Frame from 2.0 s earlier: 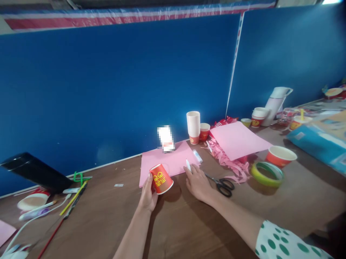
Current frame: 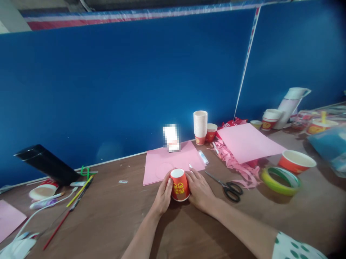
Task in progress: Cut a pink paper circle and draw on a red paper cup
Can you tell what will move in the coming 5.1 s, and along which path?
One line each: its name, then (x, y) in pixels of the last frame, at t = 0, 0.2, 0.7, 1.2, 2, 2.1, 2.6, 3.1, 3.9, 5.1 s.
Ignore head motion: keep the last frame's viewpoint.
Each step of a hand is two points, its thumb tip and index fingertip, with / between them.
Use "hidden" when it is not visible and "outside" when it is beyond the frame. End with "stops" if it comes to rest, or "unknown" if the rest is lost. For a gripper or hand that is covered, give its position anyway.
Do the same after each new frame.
red paper cup with gold print: (180, 185) (180, 184) (180, 186) (177, 185) (177, 187) (177, 188) (177, 192) stops
white marker pen: (191, 167) (191, 167) (191, 167) (191, 167) (191, 167) (191, 167) (191, 167) (191, 167) (193, 174) (194, 175)
left hand: (173, 180)/(173, 173) (174, 180)/(174, 171) (174, 180)/(176, 173) (169, 178)/(171, 169) (167, 178)/(174, 172) (167, 177)/(173, 172) (165, 177)/(172, 173) (160, 176)/(169, 171) (159, 174)/(169, 171) (165, 178)/(160, 169)
right hand: (190, 190)/(182, 173) (189, 190)/(183, 173) (190, 192)/(181, 174) (181, 217)/(180, 175) (184, 205)/(180, 173) (184, 205)/(179, 173) (190, 200)/(179, 174) (193, 195)/(181, 171) (194, 178)/(188, 166) (192, 179)/(188, 167)

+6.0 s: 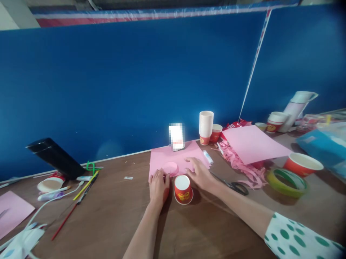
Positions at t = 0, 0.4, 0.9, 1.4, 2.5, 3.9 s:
left hand: (167, 175)/(167, 172) (166, 175)/(165, 171) (165, 174)/(165, 172) (166, 174)/(166, 173) (165, 177)/(158, 171) (161, 174)/(160, 169)
right hand: (188, 169)/(184, 161) (187, 169)/(183, 164) (191, 175)/(186, 173) (190, 178)/(186, 177) stops

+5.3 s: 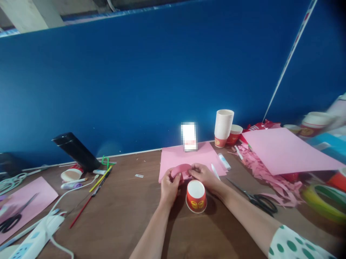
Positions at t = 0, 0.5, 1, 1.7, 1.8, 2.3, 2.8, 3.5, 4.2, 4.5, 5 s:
pink paper circle: (182, 172) (181, 170) (180, 171) (180, 170) (180, 168) (181, 170) (181, 170) (176, 170) (187, 163) (185, 169) (183, 172)
left hand: (181, 173)/(178, 169) (180, 171)/(177, 168) (182, 174)/(178, 169) (182, 173)/(177, 168) (183, 173)/(177, 168) (184, 173)/(178, 169) (184, 174)/(178, 169) (169, 174)/(168, 169) (180, 171)/(180, 168) (174, 169)/(173, 165) (177, 170)/(173, 165)
right hand: (188, 171)/(189, 172) (187, 171)/(189, 172) (186, 172)/(188, 173) (186, 174)/(187, 172) (187, 173)/(188, 171) (186, 173)/(187, 169) (186, 173)/(187, 170) (189, 168)/(189, 172) (190, 166)/(191, 166) (191, 168)/(189, 161) (188, 171)/(188, 163)

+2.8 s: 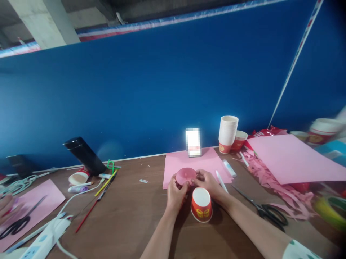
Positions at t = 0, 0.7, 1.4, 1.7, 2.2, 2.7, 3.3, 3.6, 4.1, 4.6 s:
pink paper circle: (186, 176) (180, 176) (192, 169) (189, 175) (188, 178) (189, 175) (190, 174) (187, 171) stops
left hand: (189, 180)/(183, 175) (174, 179)/(172, 175) (185, 177)/(185, 173) (179, 175)/(177, 171) (182, 176)/(178, 171) (183, 176)/(180, 173) (188, 178)/(184, 178) (185, 175)/(179, 171) (188, 177)/(180, 171) (189, 178)/(178, 169)
right hand: (191, 179)/(192, 176) (194, 174)/(193, 178) (195, 172)/(196, 172) (195, 174)/(194, 166) (193, 177)/(193, 169) (195, 175)/(198, 177) (196, 173)/(196, 172) (193, 175)/(192, 171) stops

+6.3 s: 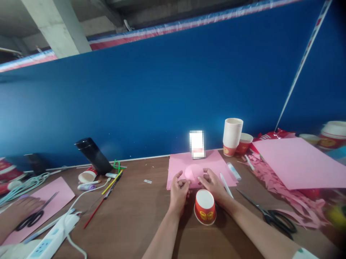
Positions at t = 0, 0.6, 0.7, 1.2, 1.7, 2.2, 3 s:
left hand: (191, 180)/(182, 171) (188, 177)/(183, 171) (189, 178)/(183, 172) (188, 177)/(185, 174) (188, 177)/(187, 180) (189, 177)/(188, 181) (183, 176)/(181, 176)

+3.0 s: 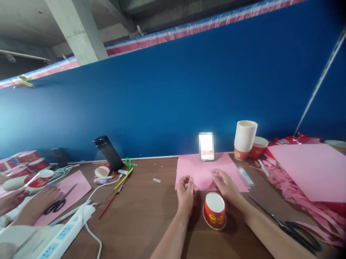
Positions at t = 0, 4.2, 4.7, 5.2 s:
pink paper circle: (202, 179) (193, 184) stops
left hand: (192, 177)/(190, 177) (193, 188)/(189, 178) stops

